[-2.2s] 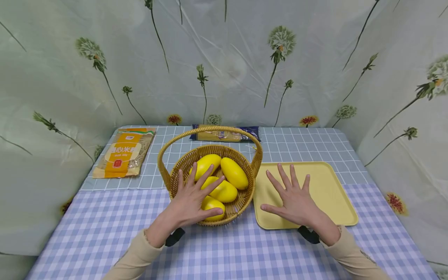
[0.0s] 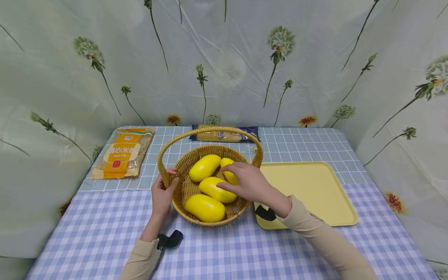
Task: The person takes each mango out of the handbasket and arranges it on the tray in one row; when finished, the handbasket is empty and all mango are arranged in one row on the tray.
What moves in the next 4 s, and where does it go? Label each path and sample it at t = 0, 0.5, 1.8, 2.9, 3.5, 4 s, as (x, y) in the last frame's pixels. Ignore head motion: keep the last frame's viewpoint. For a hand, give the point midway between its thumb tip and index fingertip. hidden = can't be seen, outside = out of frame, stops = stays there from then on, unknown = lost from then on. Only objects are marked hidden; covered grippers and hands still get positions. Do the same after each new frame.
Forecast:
right hand: (218, 179) (212, 182) (209, 186) stops

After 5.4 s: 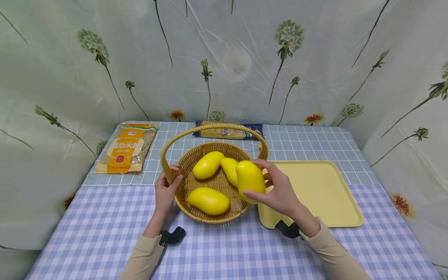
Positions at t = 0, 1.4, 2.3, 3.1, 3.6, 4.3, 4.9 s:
yellow mango: (250, 180) (277, 189) (275, 191) (274, 191) (276, 183) stops
right hand: (247, 179) (275, 181) (273, 182) (277, 180) (271, 182) (234, 188) (207, 185)

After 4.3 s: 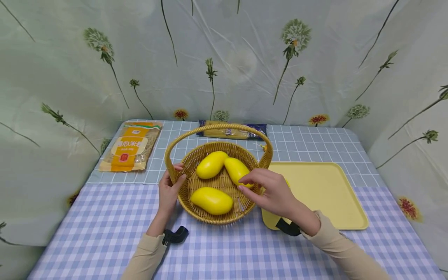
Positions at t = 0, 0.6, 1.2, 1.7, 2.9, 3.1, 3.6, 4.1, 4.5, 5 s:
yellow mango: (212, 201) (212, 201) (212, 201) (212, 201) (213, 199) (213, 199) (214, 197) (214, 191) (216, 183) (223, 175)
right hand: (238, 189) (211, 186) (201, 196) (202, 199) (200, 196) (200, 197) (202, 196) (204, 189) (208, 180) (218, 172)

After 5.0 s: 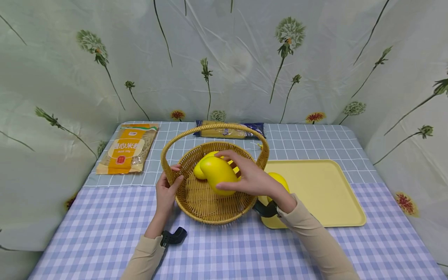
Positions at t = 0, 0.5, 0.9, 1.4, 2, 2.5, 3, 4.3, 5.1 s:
yellow mango: (219, 175) (230, 173) (244, 173) (264, 172) (290, 169) (301, 169) (304, 171) (299, 186) (299, 188)
right hand: (214, 172) (229, 172) (245, 172) (268, 170) (295, 167) (306, 166) (309, 166) (300, 177) (299, 179)

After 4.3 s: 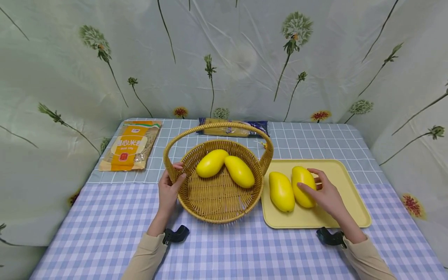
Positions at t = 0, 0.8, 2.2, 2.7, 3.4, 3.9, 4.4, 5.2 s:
right hand: (304, 177) (303, 179) (297, 180) (278, 179) (245, 168) (227, 155) (224, 156) (227, 166)

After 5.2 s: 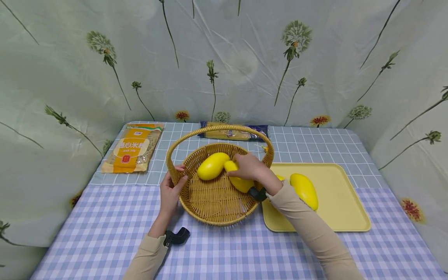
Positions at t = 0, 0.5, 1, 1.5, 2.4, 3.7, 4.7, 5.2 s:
yellow mango: (239, 177) (238, 179) (237, 180) (235, 181) (234, 184) (231, 175) (235, 173) (251, 179)
right hand: (228, 168) (227, 171) (225, 172) (222, 174) (221, 180) (219, 168) (228, 167) (249, 177)

